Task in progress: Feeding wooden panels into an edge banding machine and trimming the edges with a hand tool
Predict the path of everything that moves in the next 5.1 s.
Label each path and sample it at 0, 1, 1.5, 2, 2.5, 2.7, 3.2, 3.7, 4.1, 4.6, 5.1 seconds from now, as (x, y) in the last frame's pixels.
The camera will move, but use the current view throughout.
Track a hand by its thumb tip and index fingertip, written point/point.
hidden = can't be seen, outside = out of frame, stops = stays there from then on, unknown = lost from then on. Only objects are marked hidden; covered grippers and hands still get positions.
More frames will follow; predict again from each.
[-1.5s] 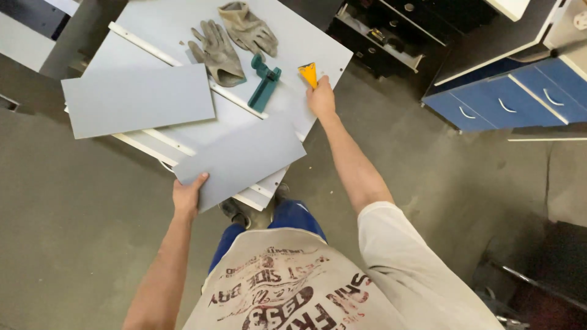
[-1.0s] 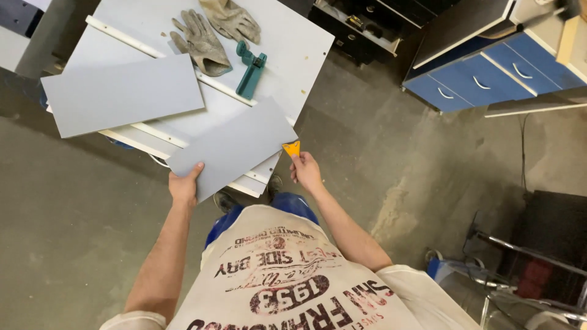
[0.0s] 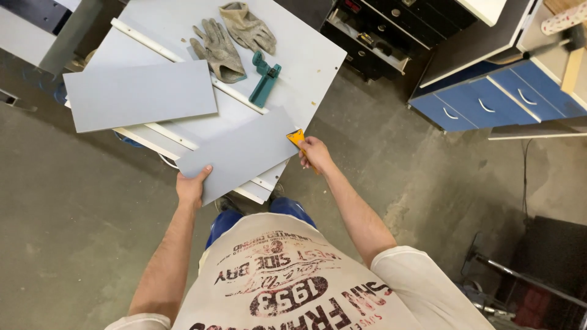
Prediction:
yellow edge scraper: (299, 142) (302, 129) (291, 124) (305, 153) (294, 99) (295, 104) (320, 143) (310, 131) (302, 117) (311, 134) (339, 142)
left hand: (210, 166)/(191, 170) (209, 167)/(191, 171) (211, 167)/(191, 170) (211, 167)/(192, 171) (211, 167)/(192, 170) (210, 167)/(192, 171) (210, 167)/(192, 171) (210, 168)/(192, 173) (205, 164)/(192, 169) (204, 162)/(192, 168) (207, 161)/(187, 158)
right hand: (300, 142)/(299, 145) (300, 131)/(303, 132) (285, 118)/(288, 122) (300, 149)/(303, 153) (282, 104)/(288, 106) (286, 110)/(290, 112) (310, 150)/(314, 149) (300, 139)/(305, 139) (292, 125)/(295, 124) (300, 141)/(304, 141) (333, 128)/(325, 131)

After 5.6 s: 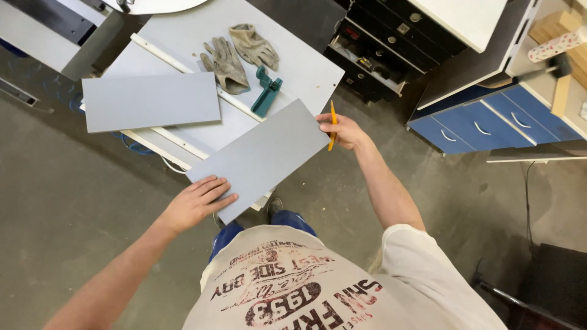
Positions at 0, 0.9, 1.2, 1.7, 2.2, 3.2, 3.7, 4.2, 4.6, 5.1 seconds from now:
grey rectangular panel: (259, 161) (248, 163) (248, 163) (246, 161) (247, 163) (245, 161) (249, 159) (245, 161) (249, 164) (227, 173)
yellow edge scraper: (333, 126) (317, 157) (309, 159) (307, 155) (305, 158) (289, 121) (301, 157) (297, 137) (301, 95) (306, 99)
left hand: (218, 202)/(235, 196) (216, 195)/(233, 186) (214, 195)/(233, 186) (212, 195)/(231, 186) (252, 195)/(256, 168) (253, 193)/(259, 164) (253, 192)/(259, 163) (252, 193)/(258, 164) (209, 176)/(183, 183) (153, 191)/(172, 196)
right hand: (320, 128)/(317, 117) (314, 159)/(321, 154) (305, 161)/(313, 153) (302, 158)/(309, 150) (301, 161)/(309, 154) (285, 124)/(288, 115) (299, 162)/(307, 156) (295, 140)/(299, 134) (302, 99)/(308, 96) (273, 129)/(277, 130)

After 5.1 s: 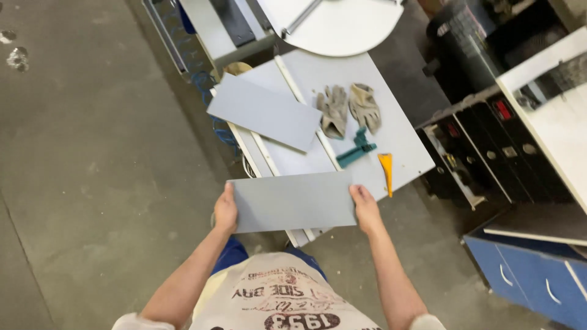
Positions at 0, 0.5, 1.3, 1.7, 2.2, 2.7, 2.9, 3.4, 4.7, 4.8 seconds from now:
grey rectangular panel: (293, 202) (164, 141) (225, 45) (232, 26) (222, 20) (234, 22) (236, 18) (237, 13) outside outside
left hand: (229, 184)/(237, 194) (95, 131)/(114, 143) (186, 11)/(187, 19) (201, 0)/(202, 7) outside outside/(197, 7) (209, 4)/(211, 19) (209, 5)/(211, 16) outside outside
right hand: (352, 186)/(353, 187) (220, 165)/(224, 153) (259, 63)/(263, 76) (261, 46)/(266, 59) (273, 78)/(278, 86) (269, 48)/(269, 59) (268, 40)/(270, 54) (252, 41)/(264, 47) (216, 17)/(236, 17) (215, 15)/(236, 15)

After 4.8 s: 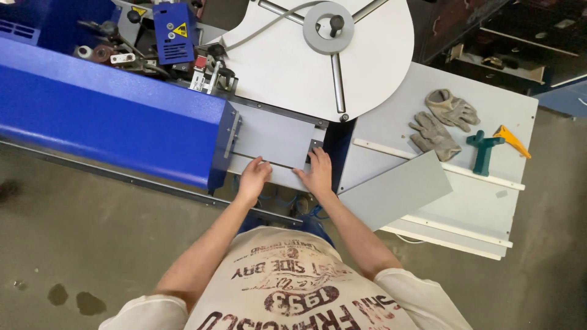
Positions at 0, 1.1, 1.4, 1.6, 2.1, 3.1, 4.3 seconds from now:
left hand: (270, 166)/(260, 158) (151, 113)/(143, 92) (142, 107)/(136, 88) (137, 101)/(134, 83) (135, 96)/(133, 80) (70, 66)/(58, 51) (68, 65)/(57, 50)
right hand: (294, 169)/(309, 152) (270, 163)/(287, 147) (264, 163)/(284, 144) (261, 160)/(276, 141) (249, 142)/(256, 132) (176, 97)/(190, 78) (178, 95)/(188, 77)

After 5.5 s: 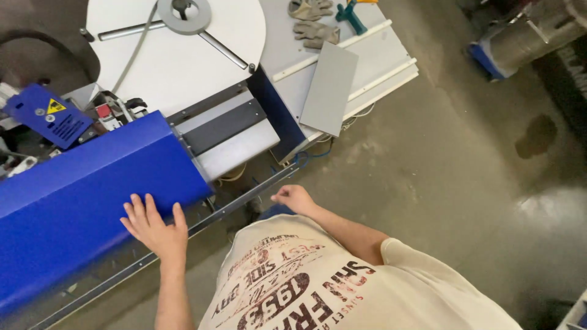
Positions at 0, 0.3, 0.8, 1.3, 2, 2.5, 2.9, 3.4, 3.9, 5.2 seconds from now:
grey rectangular panel: (328, 88) (328, 88) (332, 90) (330, 93) (365, 25) (369, 20) (369, 20) (366, 22) (366, 22) (358, 21)
left hand: (177, 203)/(149, 196) (200, 197)/(182, 187) (297, 152)/(289, 141) (313, 101)/(301, 102) (369, 55)/(350, 56) (372, 56)/(350, 58) (368, 59)/(347, 59) (368, 54)/(349, 57) (366, 55)/(346, 58) (392, 49)/(397, 47)
right hand: (273, 199)/(277, 199) (314, 174)/(313, 181) (318, 113)/(327, 90) (346, 106)/(348, 112) (385, 61)/(390, 49) (387, 65)/(398, 53) (386, 66)/(397, 53) (383, 68)/(393, 54) (382, 68)/(392, 53) (380, 57)/(384, 47)

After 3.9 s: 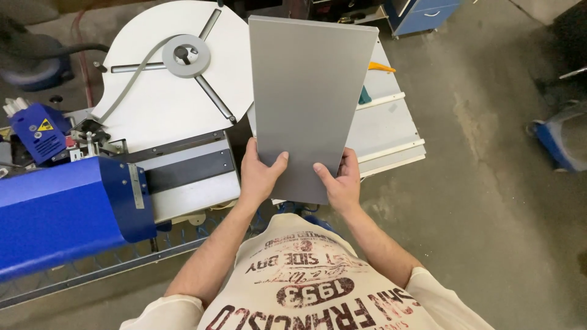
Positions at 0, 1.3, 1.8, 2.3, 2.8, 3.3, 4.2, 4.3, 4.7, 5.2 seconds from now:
grey rectangular panel: (305, 114) (295, 111) (299, 102) (256, 116) (239, 146) (245, 139) (288, 145) (287, 145) (263, 148) (263, 148)
left hand: (290, 151)/(271, 147) (303, 158)/(306, 158) (324, 143)/(332, 102) (263, 112)/(263, 118) (263, 156)/(282, 168) (232, 138)/(245, 150) (270, 155)/(269, 162) (268, 159)/(267, 164) (164, 273)/(171, 267) outside
right hand: (313, 166)/(331, 152) (313, 154)/(324, 143) (321, 145)/(325, 134) (267, 190)/(269, 145) (212, 121)/(234, 45) (275, 190)/(277, 169) (306, 143)/(309, 142) (300, 149)/(307, 138) (203, 263)/(199, 259) outside

